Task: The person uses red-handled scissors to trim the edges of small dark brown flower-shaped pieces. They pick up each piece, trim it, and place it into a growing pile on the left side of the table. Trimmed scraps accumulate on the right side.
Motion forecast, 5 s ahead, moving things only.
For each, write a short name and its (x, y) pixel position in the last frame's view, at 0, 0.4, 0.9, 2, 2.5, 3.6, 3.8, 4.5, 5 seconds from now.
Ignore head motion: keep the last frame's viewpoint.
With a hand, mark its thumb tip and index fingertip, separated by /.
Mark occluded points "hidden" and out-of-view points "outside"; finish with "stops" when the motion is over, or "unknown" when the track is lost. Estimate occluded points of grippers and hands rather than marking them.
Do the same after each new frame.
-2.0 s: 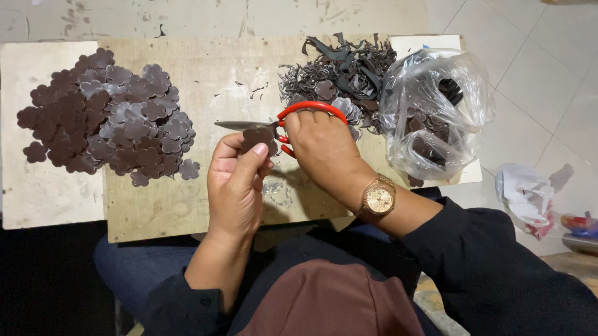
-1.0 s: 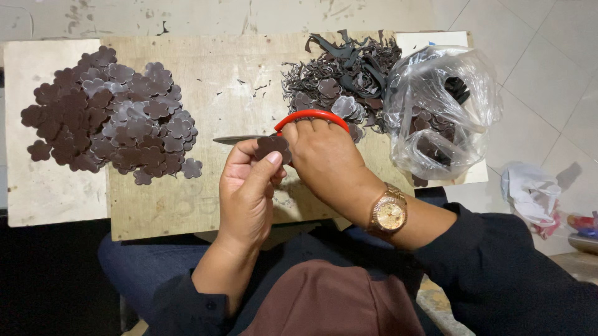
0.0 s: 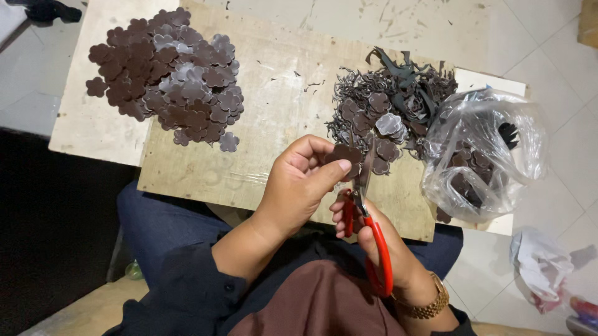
red-handled scissors: (358, 196) (356, 202) (353, 199) (352, 204) (350, 207) (346, 204) (346, 203) (354, 201) (351, 199)
dark brown flower-shaped piece: (345, 161) (341, 166) (340, 161) (335, 165) (333, 164) (334, 176) (334, 176) (348, 177) (344, 174)
left hand: (342, 166)/(337, 152) (341, 173)/(336, 162) (340, 168)/(332, 158) (337, 172)/(330, 162) (332, 173)/(323, 151) (335, 183)/(329, 180) (339, 177)/(336, 177) (350, 180)/(342, 187) (343, 177)/(343, 174)
right hand: (370, 232)/(337, 196) (370, 238)/(332, 214) (367, 235)/(328, 214) (370, 232)/(339, 234) (366, 232)/(340, 237) (362, 240)/(323, 209) (362, 238)/(323, 211) (359, 226)/(330, 221) (361, 219)/(335, 224)

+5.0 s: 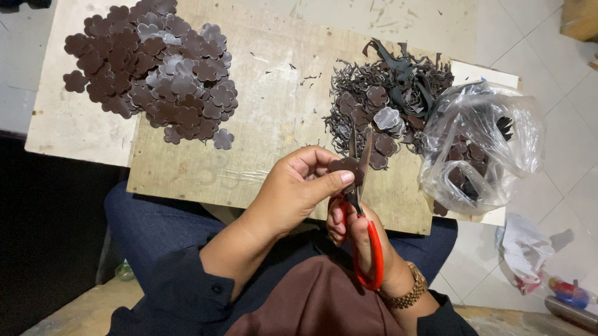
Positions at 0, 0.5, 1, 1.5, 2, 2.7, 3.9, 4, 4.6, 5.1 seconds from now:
dark brown flower-shaped piece: (346, 172) (341, 173) (331, 171) (324, 165) (324, 166) (324, 165) (327, 164) stops
left hand: (345, 175)/(344, 171) (339, 169)/(341, 172) (332, 166)/(332, 168) (329, 163)/(327, 165) (331, 166)/(328, 167) (330, 165)/(329, 167) (332, 168)/(331, 164) (334, 169)/(331, 165) (332, 165)/(331, 157) (332, 168)/(327, 149)
right hand: (365, 217)/(336, 221) (362, 219)/(337, 225) (357, 222)/(338, 230) (354, 222)/(337, 230) (357, 225)/(326, 222) (353, 222)/(333, 226) (355, 227)/(327, 224) (355, 227)/(328, 224) (353, 225)/(330, 225) (351, 234)/(325, 218)

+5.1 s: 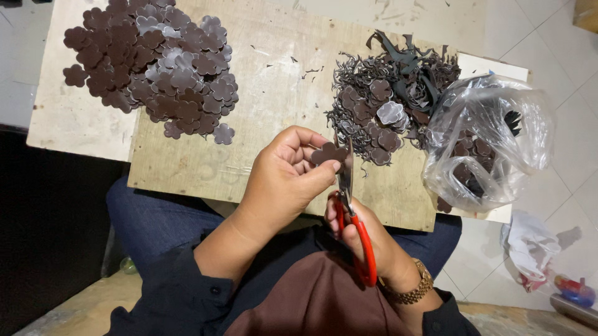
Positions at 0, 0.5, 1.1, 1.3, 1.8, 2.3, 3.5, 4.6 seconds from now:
dark brown flower-shaped piece: (330, 156) (330, 155) (327, 158) (326, 158) (325, 157) (324, 158) (327, 164) (332, 169)
left hand: (333, 164)/(328, 144) (334, 163)/(322, 142) (333, 165)/(319, 144) (333, 166)/(317, 142) (327, 162)/(313, 139) (327, 165)/(315, 141) (331, 168)/(325, 162) (335, 172)/(335, 169)
right hand: (352, 231)/(326, 215) (354, 227)/(330, 221) (356, 225)/(335, 224) (357, 224)/(337, 225) (352, 221)/(337, 226) (356, 227)/(332, 226) (354, 219)/(332, 223) (355, 227)/(322, 214)

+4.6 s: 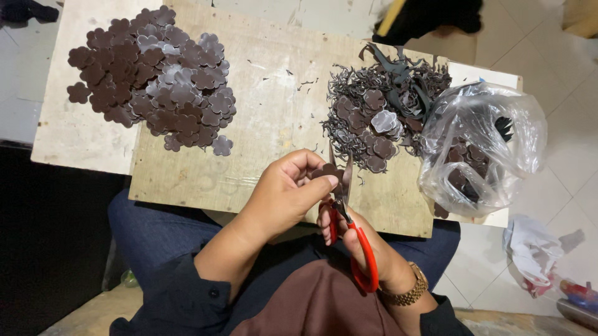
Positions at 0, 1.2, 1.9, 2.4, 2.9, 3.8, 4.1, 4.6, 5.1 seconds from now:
red-handled scissors: (341, 206) (346, 205) (345, 203) (344, 199) (346, 198) (351, 193) (370, 186) (398, 180) (409, 178)
dark brown flower-shaped piece: (328, 177) (335, 183) (333, 183) (332, 177) (324, 171) (313, 162) (299, 161) hidden hidden
left hand: (331, 180)/(331, 177) (337, 184)/(332, 183) (336, 183)/(332, 181) (334, 179)/(332, 177) (327, 175)/(330, 168) (312, 164)/(320, 152) (301, 159)/(305, 158) (193, 109)/(147, 93) (309, 175)/(280, 134)
right hand: (352, 234)/(320, 222) (357, 230)/(321, 214) (357, 223)/(334, 227) (351, 217)/(332, 223) (355, 219)/(325, 221) (354, 214)/(330, 212) (371, 204)/(351, 205) (401, 188)/(375, 195) (400, 183)/(386, 188)

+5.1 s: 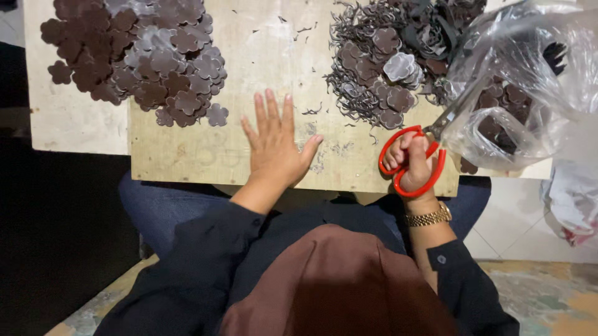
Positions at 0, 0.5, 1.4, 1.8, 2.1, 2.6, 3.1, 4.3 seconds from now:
dark brown flower-shaped piece: hidden hidden (394, 101) (346, 121) (344, 121) (341, 118) (330, 113) (362, 137)
left hand: (319, 138)/(283, 95) (383, 122)/(373, 76) (394, 108)/(392, 90) (334, 135)/(336, 124) (342, 135)/(331, 110) (338, 128)/(335, 118) (320, 121)/(318, 111) (343, 154)/(344, 117)
right hand: (421, 139)/(405, 146) (409, 139)/(402, 152) (403, 141)/(397, 152) (400, 143)/(395, 155) (403, 141)/(398, 152) (398, 141)/(393, 152) (394, 139)/(386, 155) (364, 152)/(386, 143)

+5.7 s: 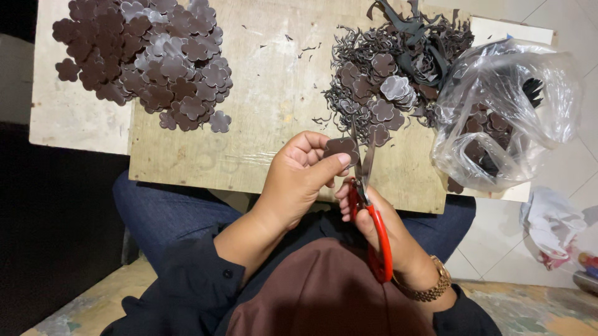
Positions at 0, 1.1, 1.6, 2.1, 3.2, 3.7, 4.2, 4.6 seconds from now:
dark brown flower-shaped piece: (341, 153) (343, 158) (340, 159) (340, 157) (335, 159) (332, 158) stops
right hand: (362, 214)/(340, 189) (366, 212)/(350, 217) (364, 215)/(338, 212) (362, 212)/(340, 213) (361, 211)/(346, 218) (360, 213)/(346, 217) (362, 219)/(341, 222) (358, 214)/(341, 219)

